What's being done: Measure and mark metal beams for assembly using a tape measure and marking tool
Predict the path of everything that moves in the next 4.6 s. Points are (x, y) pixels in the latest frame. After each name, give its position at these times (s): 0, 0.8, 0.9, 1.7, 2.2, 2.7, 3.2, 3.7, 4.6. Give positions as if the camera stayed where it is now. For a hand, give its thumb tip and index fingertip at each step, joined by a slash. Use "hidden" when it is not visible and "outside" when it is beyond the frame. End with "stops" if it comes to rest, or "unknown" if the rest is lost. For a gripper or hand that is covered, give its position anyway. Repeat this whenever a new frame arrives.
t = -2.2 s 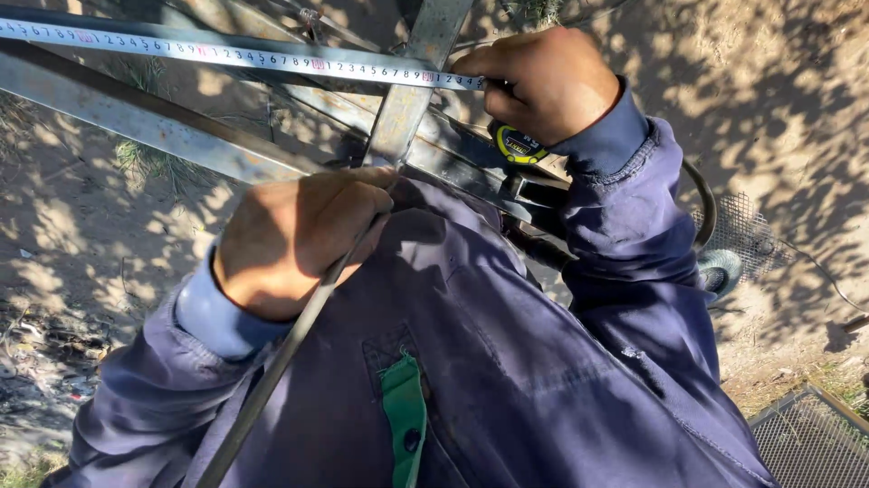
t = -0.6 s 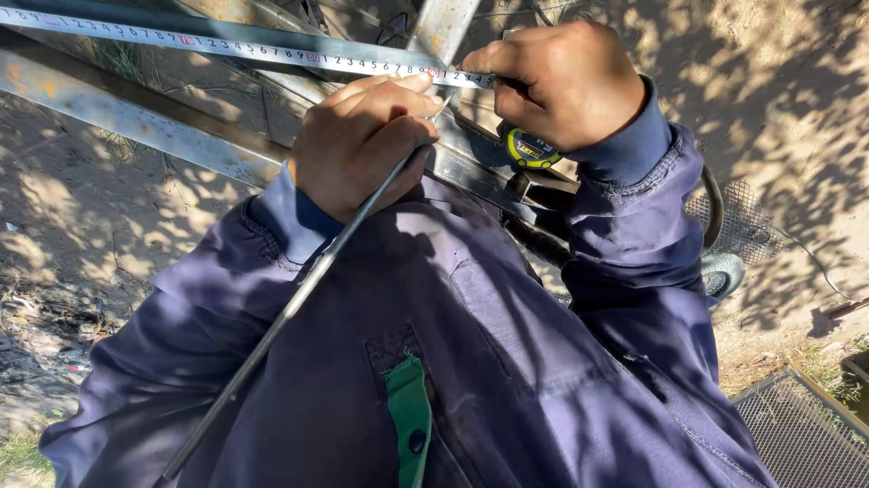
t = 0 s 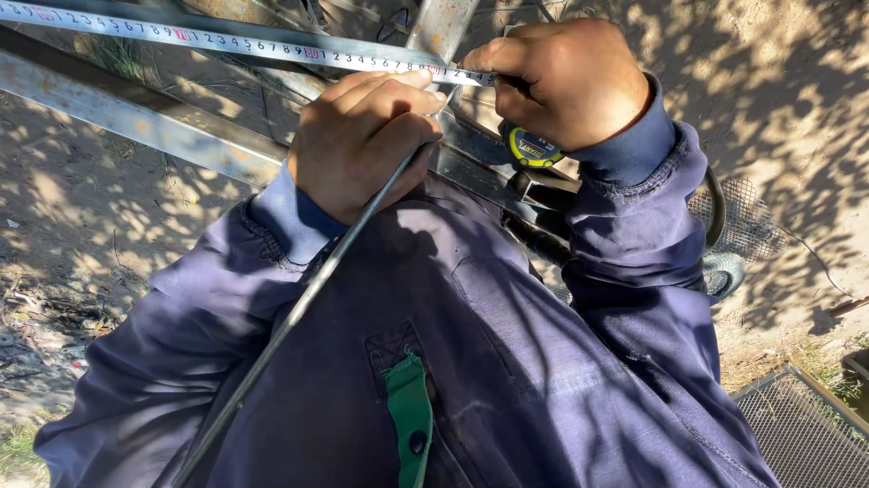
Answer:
yellow and black tape measure: (535, 145) (535, 146) (535, 146) (536, 145) (530, 129) (532, 107) (533, 121) (558, 77) outside
long pointed metal scribing rod: (310, 291) (313, 292) (313, 292) (316, 290) (335, 296) (340, 297) (328, 300) (338, 272) (380, 245)
left hand: (440, 126)/(427, 130) (437, 121)/(427, 128) (436, 119)/(426, 128) (435, 118)/(418, 130) (432, 106)/(426, 131) (441, 126)/(435, 119) (441, 135)/(434, 120) (442, 120)/(439, 95) (457, 111)/(452, 96)
right hand: (501, 91)/(465, 63) (505, 84)/(465, 62) (504, 82)/(465, 63) (501, 89)/(466, 65) (512, 64)/(467, 42) (486, 37)/(487, 29) (471, 69)/(486, 28) (470, 40)/outside outside

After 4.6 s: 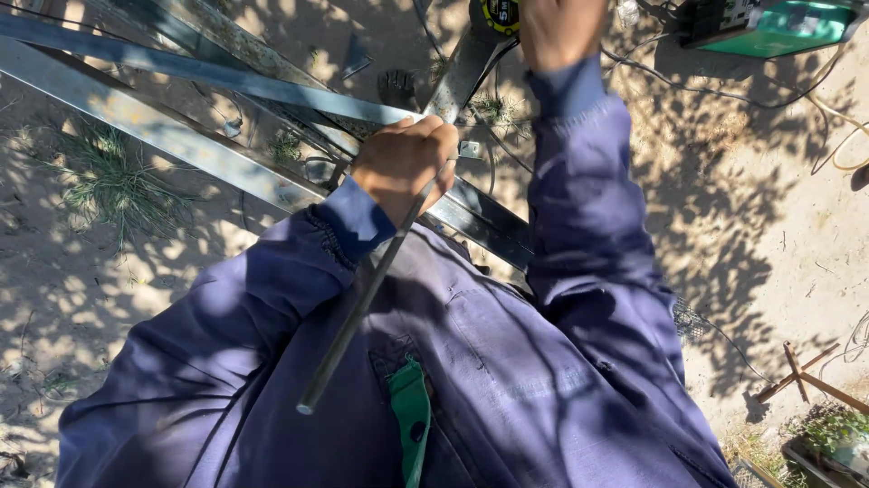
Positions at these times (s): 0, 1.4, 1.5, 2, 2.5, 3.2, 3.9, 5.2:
long pointed metal scribing rod: (380, 271) (623, 279) (611, 287) (395, 279) (335, 395) (569, 418) (540, 426) (312, 309)
left hand: (451, 163)/(447, 152) (430, 122)/(410, 118) (437, 123)/(422, 116) (324, 178)/(315, 159) (275, 243)/(282, 234) (404, 245)/(405, 246) (343, 298)/(347, 292) (308, 192)/(301, 192)
right hand: (519, 35)/(508, 14) (563, 209)/(546, 207) (546, 216)/(523, 210) (356, 241)/(351, 231) (301, 331)/(305, 314) (553, 359)/(534, 348) (488, 361)/(474, 367) (301, 295)/(280, 288)

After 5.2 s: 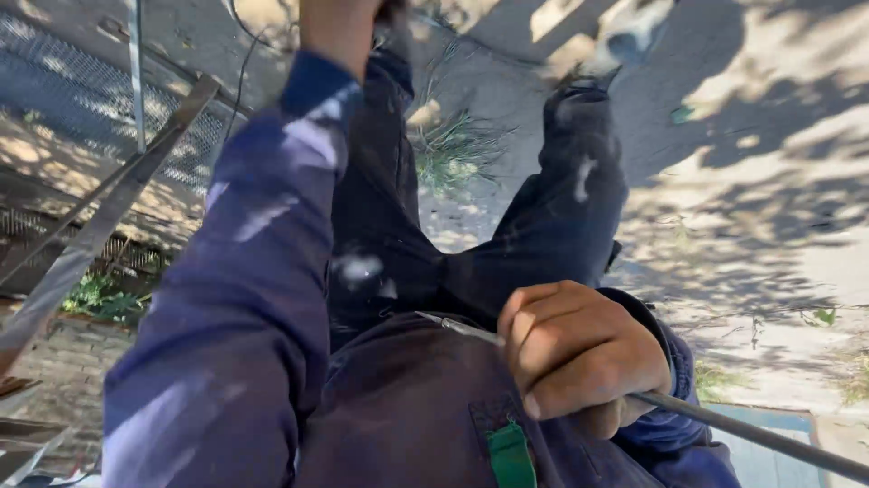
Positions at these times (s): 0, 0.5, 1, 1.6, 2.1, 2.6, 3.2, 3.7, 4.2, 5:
long pointed metal scribing rod: (726, 423) (449, 52) (544, 54) outside hidden hidden hidden hidden hidden hidden
right hand: (602, 429)/(529, 411) (424, 46)/(399, 68) (468, 56)/(433, 77) outside unknown

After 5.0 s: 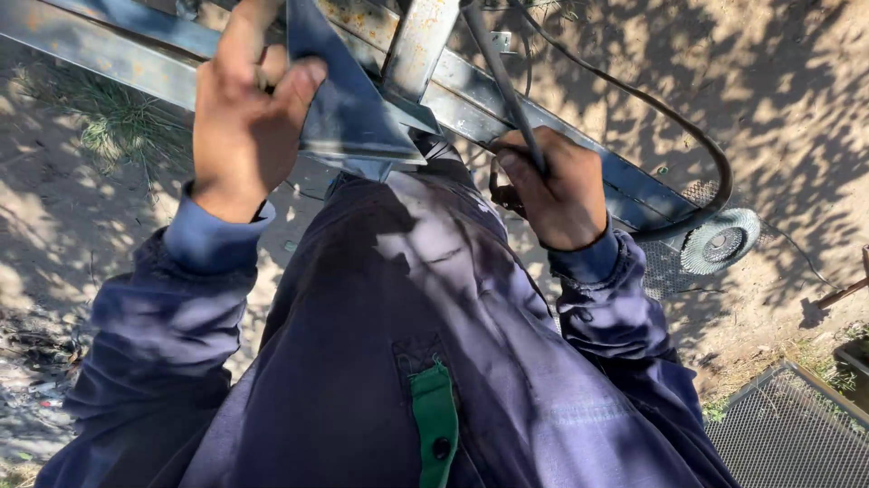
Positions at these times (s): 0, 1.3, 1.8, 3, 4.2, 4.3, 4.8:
long pointed metal scribing rod: (513, 106) (453, 131) (449, 163) (449, 176) (443, 172) stops
triangular metal square: (342, 102) (369, 136) (347, 144) (336, 152) (350, 153) (350, 153) (341, 150)
left hand: (315, 66)/outside (370, 181)/(371, 180) (354, 186)/(335, 192) (340, 207)/(318, 183) (351, 207)/(336, 177) (347, 206)/(327, 179) (345, 202)/(319, 186)
right hand: (500, 156)/(496, 148) (426, 193)/(422, 189) (413, 186)/(417, 186) (409, 207)/(400, 189) (409, 210)/(394, 180) (408, 210)/(393, 183) (412, 208)/(397, 189)

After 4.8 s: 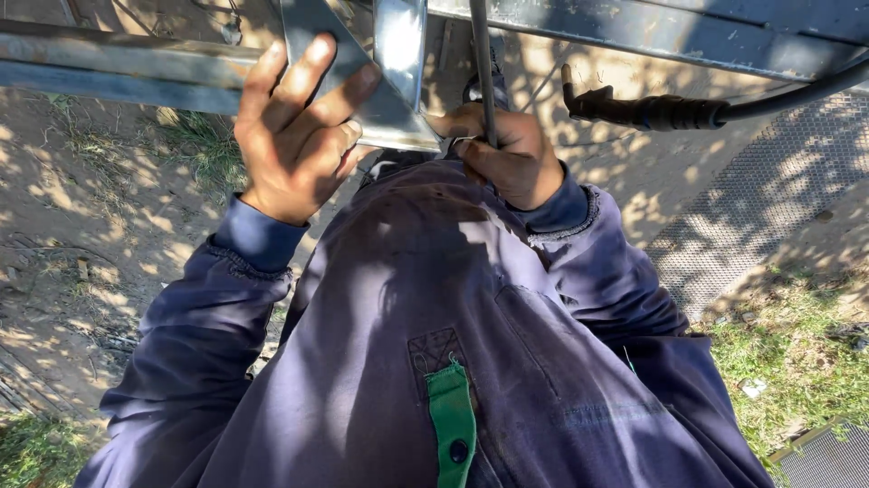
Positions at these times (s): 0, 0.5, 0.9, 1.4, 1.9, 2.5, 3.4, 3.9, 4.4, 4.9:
long pointed metal scribing rod: (485, 75) (578, 101) (649, 253) (656, 268) (652, 278) (654, 281) (657, 281) (655, 281) (761, 306) (641, 152)
triangular metal square: (350, 88) (345, 85) (348, 83) (348, 79) (351, 77) (348, 75) (346, 66) (345, 73) (359, 75) (434, 110)
left hand: (370, 151)/(342, 143) (373, 140)/(344, 137) (369, 144)/(343, 140) (367, 122)/(352, 130) (351, 118)/(315, 68) (362, 117)/(354, 128) (363, 127)/(354, 132) (359, 113)/(355, 128) (364, 125)/(355, 129) (454, 173)/(410, 157)
right hand: (460, 141)/(438, 123) (581, 123)/(508, 103) (641, 245)/(570, 239) (629, 247)/(576, 255) (603, 250)/(583, 257) (601, 250)/(579, 254) (590, 248)/(586, 254) (578, 255)/(569, 246) (646, 259)/(608, 267) (641, 214)/(592, 207)

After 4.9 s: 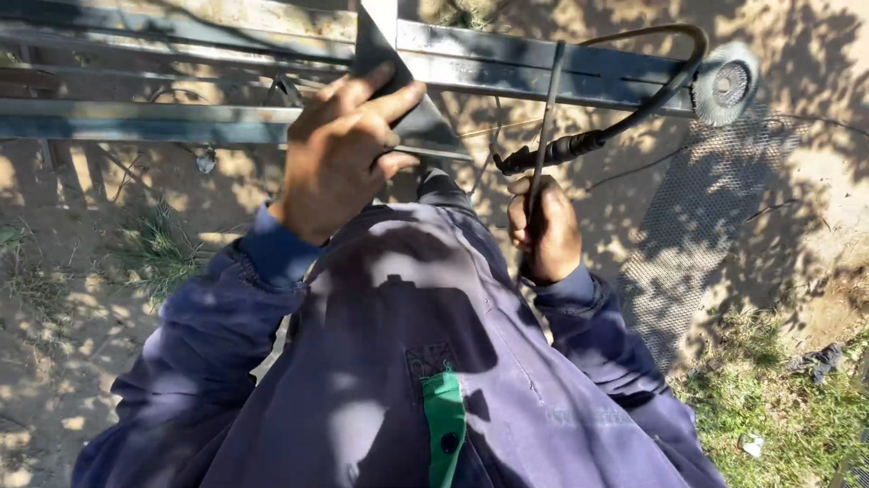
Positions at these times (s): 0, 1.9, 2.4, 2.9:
triangular metal square: (401, 106) (459, 49) hidden hidden
flat steel strip: (143, 127) (203, 124) (67, 1) outside
left hand: (418, 159)/(388, 133) (419, 80)/(421, 79) outside (182, 36)/(158, 34)
right hand: (556, 183)/(523, 193) (525, 100)/(508, 84) (291, 28)/(301, 17) (302, 32)/(288, 3)

